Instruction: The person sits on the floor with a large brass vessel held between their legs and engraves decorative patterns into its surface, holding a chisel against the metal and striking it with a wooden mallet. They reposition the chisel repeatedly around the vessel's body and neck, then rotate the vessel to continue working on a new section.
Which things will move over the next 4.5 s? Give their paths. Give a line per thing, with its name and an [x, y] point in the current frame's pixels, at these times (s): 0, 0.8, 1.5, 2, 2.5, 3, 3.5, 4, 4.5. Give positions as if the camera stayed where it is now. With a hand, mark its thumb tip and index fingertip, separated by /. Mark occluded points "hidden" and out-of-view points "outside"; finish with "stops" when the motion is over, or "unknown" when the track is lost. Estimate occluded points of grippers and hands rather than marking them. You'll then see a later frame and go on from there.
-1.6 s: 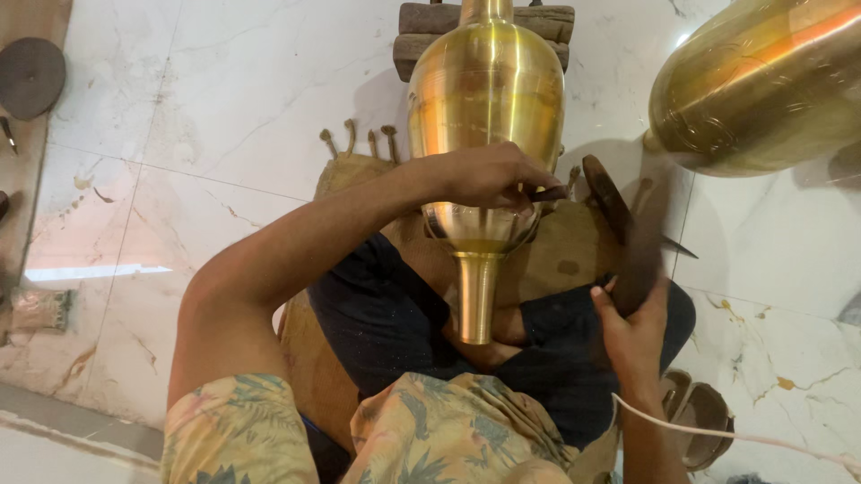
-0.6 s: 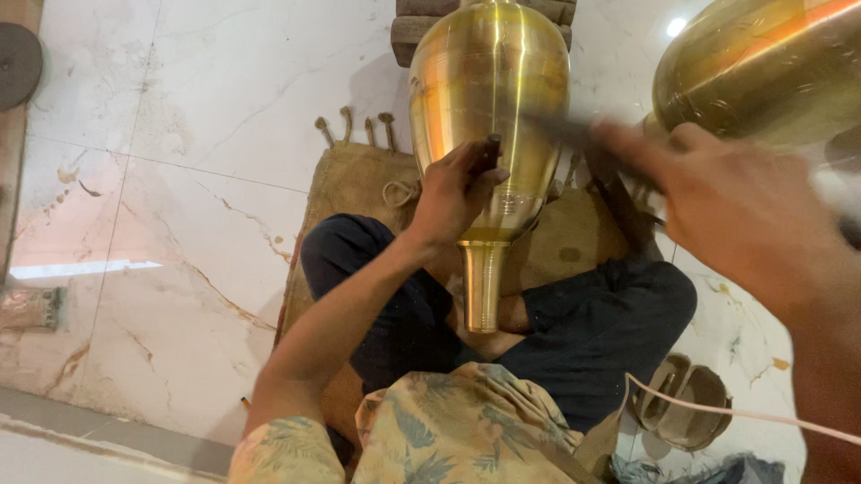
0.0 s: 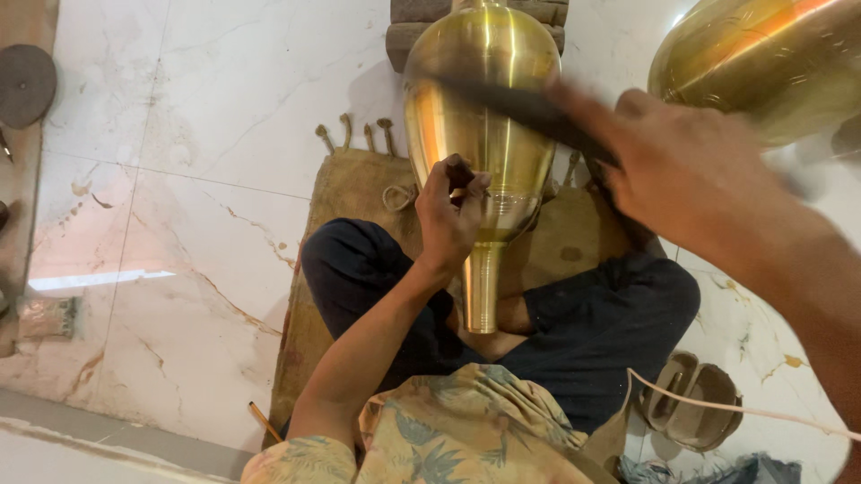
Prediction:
long wooden mallet stick: [592, 132] [615, 240] [636, 166] [615, 221] [682, 261] [614, 237] [620, 204] [592, 86] [645, 235]
small metal chisel: [457, 175] [548, 199] [505, 153] [552, 190] [545, 207] [556, 186] [548, 173] [476, 160] [369, 197]
left hand: [483, 176]/[467, 158] [528, 209]/[559, 197] [511, 178]/[519, 137] [530, 205]/[564, 188] [525, 221]/[555, 208] [537, 198]/[571, 185] [530, 189]/[558, 174] [492, 174]/[484, 144] [392, 200]/[382, 184]
right hand: [607, 148]/[559, 69] [590, 290]/[639, 250] [643, 213]/[651, 143] [613, 265]/[654, 242] [597, 281]/[643, 272] [592, 293]/[639, 244] [633, 257]/[651, 199] [594, 141]/[599, 34] [593, 283]/[645, 237]

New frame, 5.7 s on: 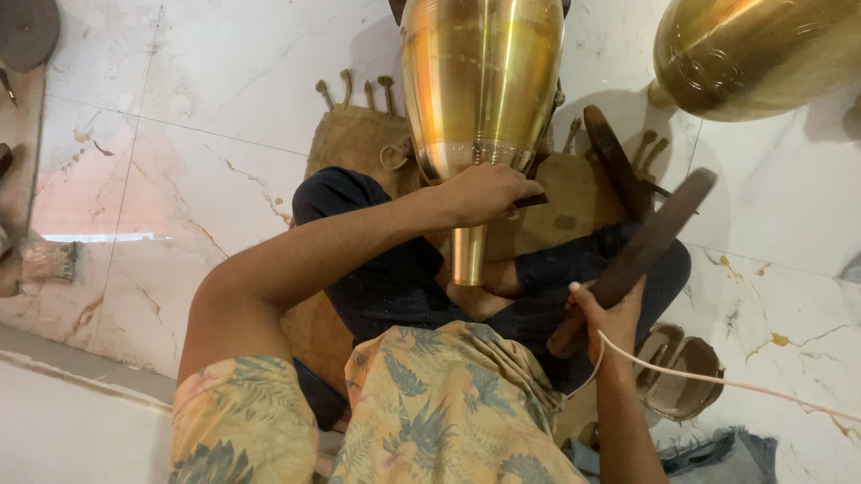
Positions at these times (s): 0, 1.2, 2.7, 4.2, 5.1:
long wooden mallet stick: [639, 258] [582, 225] [596, 184] [637, 179] [597, 270]
small metal chisel: [531, 200] [518, 190] [445, 196] [501, 181] [526, 220]
left hand: [514, 215]/[539, 190] [510, 204]/[529, 178] [469, 198]/[456, 185] [501, 208]/[508, 169] [508, 235]/[535, 219]
right hand: [575, 283]/[625, 252] [583, 277]/[622, 226] [591, 197]/[541, 140] [597, 239]/[648, 183] [581, 310]/[615, 285]

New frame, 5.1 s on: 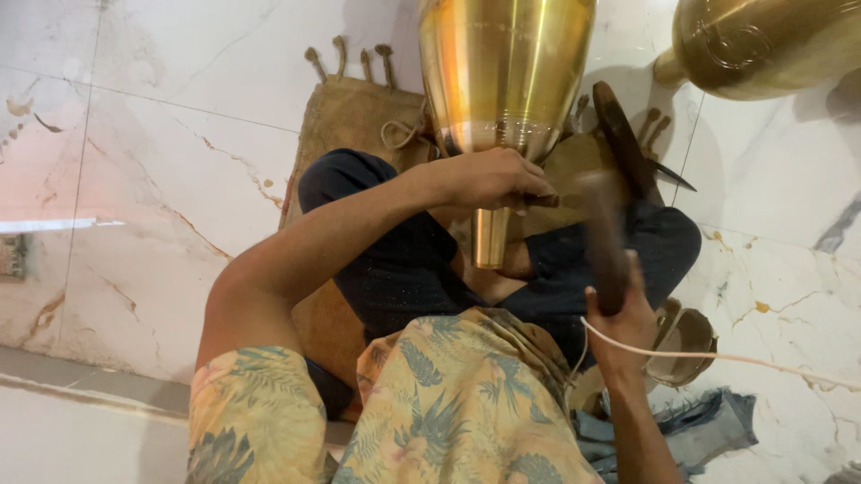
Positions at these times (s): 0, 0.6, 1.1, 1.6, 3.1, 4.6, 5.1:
long wooden mallet stick: [607, 249] [620, 212] [639, 188] [611, 168] [545, 232] [627, 228] [595, 234]
small metal chisel: [541, 200] [545, 180] [526, 171] [482, 164] [391, 110] [542, 188] [540, 189]
left hand: [523, 216]/[550, 199] [530, 198]/[561, 166] [524, 190]/[539, 155] [500, 177]/[490, 152] [427, 124]/[411, 94] [529, 206]/[555, 177] [524, 204]/[551, 180]
right hand: [589, 288]/[625, 263] [598, 268]/[648, 223] [615, 242]/[656, 184] [612, 184]/[602, 101] [488, 251]/[477, 239] [586, 276]/[635, 232] [586, 278]/[623, 240]

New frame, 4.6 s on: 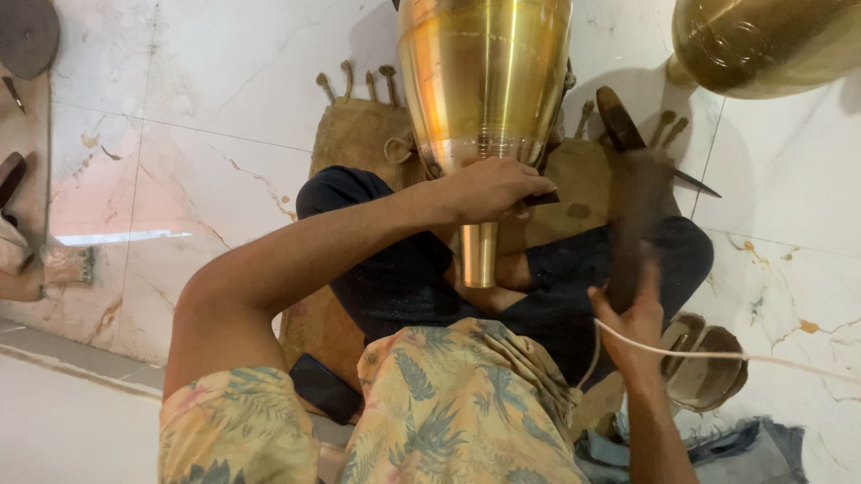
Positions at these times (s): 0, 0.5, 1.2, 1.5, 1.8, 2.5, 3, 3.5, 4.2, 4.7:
long wooden mallet stick: [632, 239] [599, 245] [693, 148] [590, 145] [618, 160] [624, 174] [590, 214] [643, 235] [624, 196] [666, 273]
small metal chisel: [541, 199] [537, 200] [491, 178] [476, 179] [453, 186] [457, 188] [515, 187] [503, 172] [519, 182] [533, 219]
left hand: [527, 217]/[554, 187] [521, 215]/[548, 191] [498, 195]/[500, 164] [492, 191]/[484, 163] [472, 191]/[461, 175] [479, 195]/[465, 181] [508, 204]/[519, 175] [509, 199]/[517, 165] [515, 206]/[531, 174] [518, 229]/[548, 213]
right hand: [593, 289]/[645, 243] [594, 291]/[632, 251] [630, 211]/[705, 144] [594, 198]/[608, 108] [593, 168]/[518, 120] [616, 177]/[550, 137] [612, 270]/[611, 207] [600, 279]/[665, 236] [613, 261]/[640, 212] [607, 297]/[668, 273]

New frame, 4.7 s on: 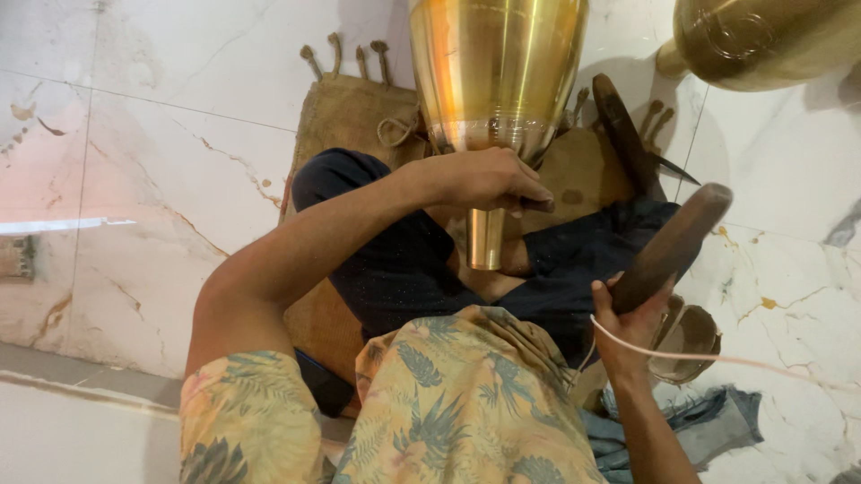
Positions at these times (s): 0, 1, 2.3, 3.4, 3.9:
long wooden mallet stick: [666, 255] [660, 250] [592, 156] [537, 236] [537, 236]
small metal chisel: [537, 204] [547, 187] [450, 171] [356, 72] [344, 78]
left hand: [521, 214]/[551, 198] [531, 201]/[563, 174] [469, 172]/[458, 156] [372, 58]/[365, 58] [355, 53]/[347, 53]
right hand: [604, 280]/[662, 256] [616, 261]/[646, 250] [624, 199]/[589, 134] [486, 237]/[519, 201] [408, 424]/[339, 390]

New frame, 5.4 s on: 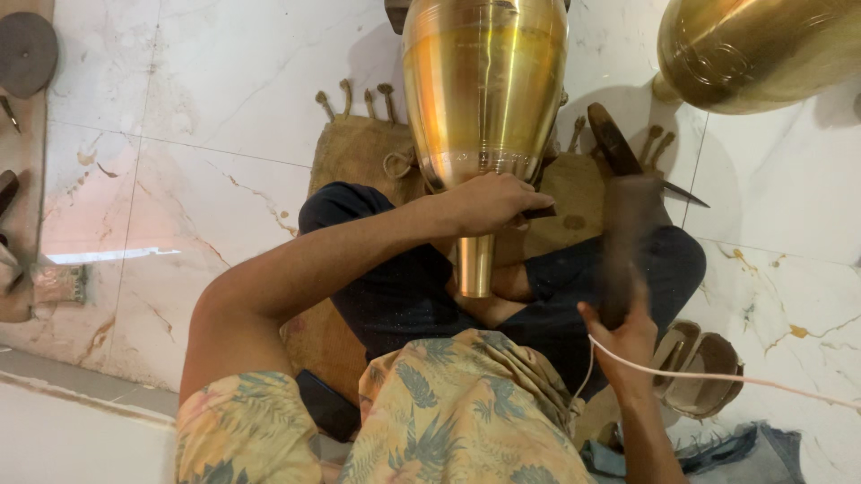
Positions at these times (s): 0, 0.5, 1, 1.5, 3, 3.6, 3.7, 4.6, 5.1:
long wooden mallet stick: [622, 255] [652, 272] [582, 248] [619, 202] [628, 205] [590, 192] [593, 182] [665, 282] [593, 264]
small metal chisel: [538, 212] [536, 213] [527, 206] [478, 188] [517, 202] [502, 190] [504, 192] [531, 230] [525, 219]
left hand: [524, 229]/[554, 200] [524, 226]/[549, 203] [515, 219]/[535, 195] [483, 203]/[484, 179] [512, 221]/[525, 200] [505, 213]/[513, 167] [507, 212]/[513, 169] [516, 242]/[543, 229] [517, 233]/[541, 211]
right hand: [580, 304]/[632, 262] [592, 300]/[640, 272] [584, 296]/[615, 245] [633, 225]/[594, 166] [603, 267]/[638, 214] [586, 247]/[623, 180] [595, 235]/[628, 172] [607, 305]/[658, 290] [594, 306]/[637, 264]

